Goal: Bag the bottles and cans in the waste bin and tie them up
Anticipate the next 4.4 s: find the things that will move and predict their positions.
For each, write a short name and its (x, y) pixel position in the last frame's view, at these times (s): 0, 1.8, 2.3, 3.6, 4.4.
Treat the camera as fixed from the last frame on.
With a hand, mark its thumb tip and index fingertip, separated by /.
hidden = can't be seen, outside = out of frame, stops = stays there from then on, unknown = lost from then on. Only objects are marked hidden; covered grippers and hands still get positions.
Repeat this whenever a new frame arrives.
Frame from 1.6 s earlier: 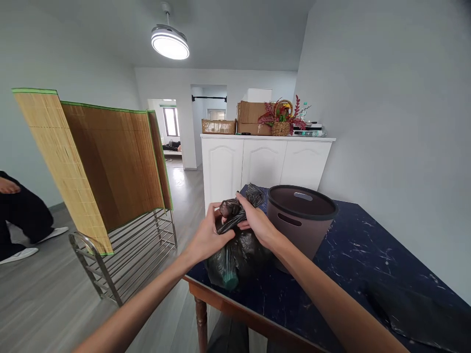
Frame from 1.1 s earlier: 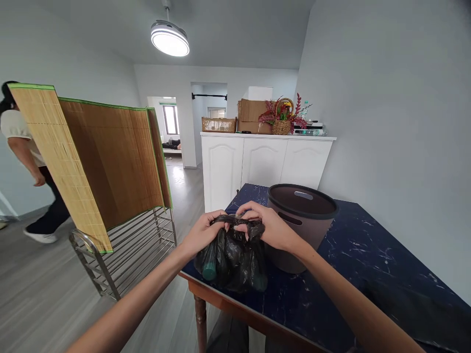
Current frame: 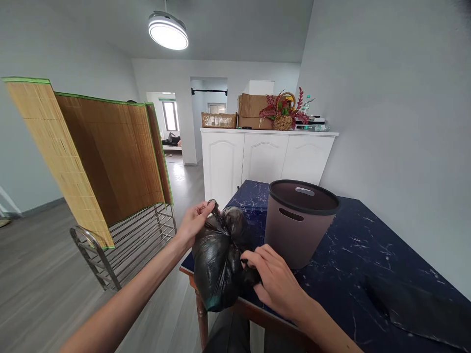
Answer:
black plastic trash bag: (221, 260) hidden (384, 238) (390, 238) (390, 238)
left hand: (219, 202)/(216, 214) (223, 231)/(221, 239) stops

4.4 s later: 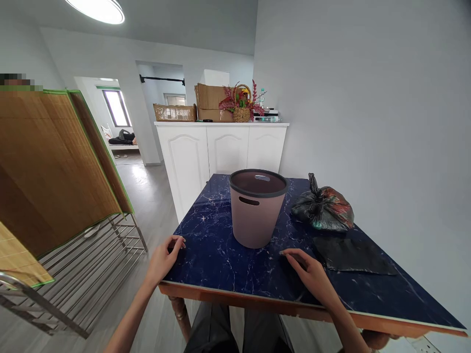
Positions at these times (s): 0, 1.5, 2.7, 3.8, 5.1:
black plastic bin liner: (353, 255) (334, 258) (250, 242) (222, 256) (191, 269)
left hand: (185, 238)/(184, 245) (178, 236)/(172, 227) (216, 227)/(216, 233) (221, 256)/(218, 244) (243, 270)/(241, 240)
right hand: (288, 256)/(282, 255) (317, 264)/(314, 254) (272, 246)/(268, 216) (252, 224)/(245, 213) (239, 231)/(238, 224)

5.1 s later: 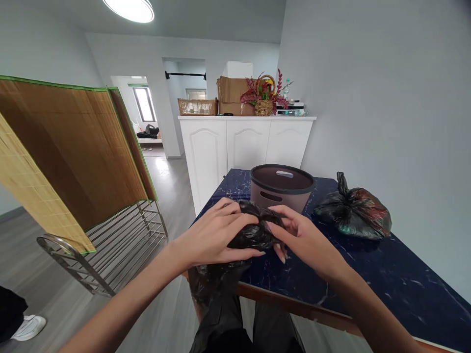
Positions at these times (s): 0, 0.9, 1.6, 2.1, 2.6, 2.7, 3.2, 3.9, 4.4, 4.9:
black plastic bin liner: (235, 245) (254, 231) (236, 214) (276, 148) (322, 183) (323, 186) (322, 206) (298, 197) (279, 202) (274, 211)
left hand: (265, 259)/(263, 231) (216, 231)/(209, 233) (189, 241)/(192, 241) (213, 191)/(181, 196) (274, 196)/(269, 180) (271, 195)/(268, 187) (270, 193)/(267, 178) (262, 176)/(255, 167) (248, 204)/(247, 181) (235, 251)/(241, 212)
right hand: (262, 221)/(260, 215) (299, 186)/(297, 187) (239, 252)/(209, 240) unknown

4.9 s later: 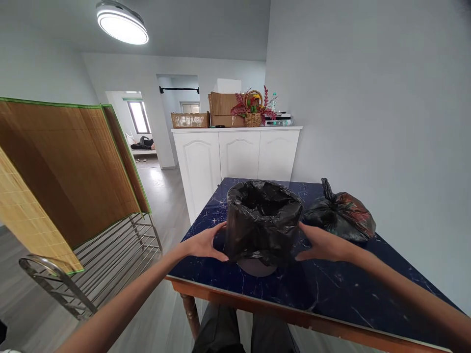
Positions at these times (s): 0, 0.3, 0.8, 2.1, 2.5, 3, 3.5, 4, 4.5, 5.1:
black plastic trash bag: (342, 216) (342, 216) (342, 216) (342, 216) (342, 216) (332, 197) (318, 200) (265, 204) (257, 203) (253, 206)
black plastic bin liner: (262, 221) (261, 221) (257, 221) hidden (384, 233) stops
mauve waste bin with dark rim: (260, 245) (260, 245) (256, 243) hidden (387, 260) stops
left hand: (228, 262)/(233, 223) (216, 244)/(215, 229) (216, 252)/(216, 240) (214, 248)/(217, 239) (215, 246)/(217, 236) (218, 228)/(218, 222) (218, 227)/(218, 221) (229, 220)/(230, 218) (243, 218)/(242, 218) (230, 218)/(229, 217)
right hand: (294, 247)/(287, 224) (291, 222)/(285, 203) (265, 253)/(254, 216) unknown

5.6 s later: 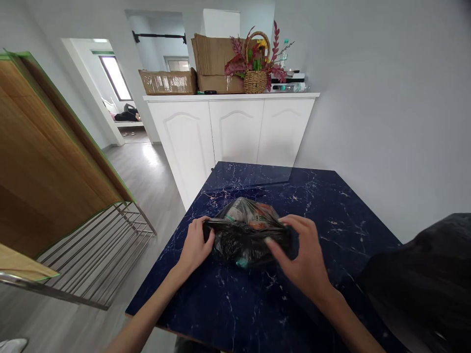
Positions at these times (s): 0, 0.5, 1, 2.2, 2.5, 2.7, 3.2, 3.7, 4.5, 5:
black plastic trash bag: (245, 233) (238, 244) (246, 269) (224, 256) (229, 252) stops
clear bottle with teal cap: hidden hidden hidden (225, 239) (219, 248) (208, 244) (156, 197) (190, 200) stops
clear bottle with teal cap: hidden hidden hidden (243, 246) (238, 249) (240, 247) (252, 246) (255, 282) (203, 273) (159, 226)
left hand: (211, 227)/(211, 220) (193, 220)/(197, 222) (227, 319)/(244, 314) (216, 256)/(220, 245) (218, 255)/(216, 239) (201, 260)/(202, 246) (143, 180)/(139, 176) (197, 180)/(185, 188) (181, 242)/(191, 220) (174, 239)/(168, 221)
right hand: (271, 239)/(276, 222) (280, 308)/(277, 306) (264, 337)/(267, 352) (262, 278)/(248, 260) (258, 263)/(238, 250) (259, 266)/(234, 250) (274, 275)/(247, 267) (272, 306)/(255, 291) (230, 259)/(221, 233) (240, 255)/(227, 235)

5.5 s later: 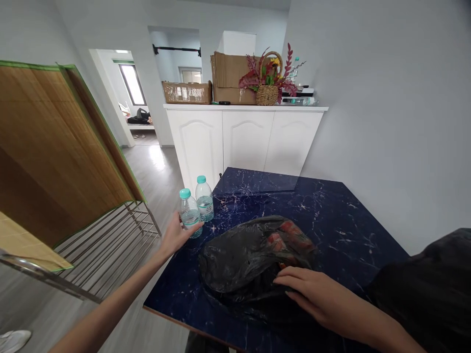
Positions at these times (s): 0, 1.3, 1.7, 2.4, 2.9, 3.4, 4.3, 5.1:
black plastic trash bag: (256, 265) (268, 272) (280, 266) (269, 275) (284, 272) (291, 280) (312, 300) (312, 300)
orange soda can: (280, 249) (295, 272) (272, 297) (176, 241) (181, 241) (181, 245) stops
orange soda can: (297, 235) (297, 235) (297, 235) (288, 231) (294, 239) (295, 264) outside (160, 279)
left hand: (202, 222)/(190, 213) (278, 297)/(285, 274) (272, 304)/(271, 266) (193, 245)/(179, 236) (198, 245)/(182, 237) (197, 285)/(192, 273) outside/(302, 348) (177, 282)/(161, 270)
right hand: (290, 293)/(272, 287) (295, 288)/(289, 263) (303, 332)/(293, 288) (300, 263)/(289, 238) (296, 244)/(286, 232) unknown

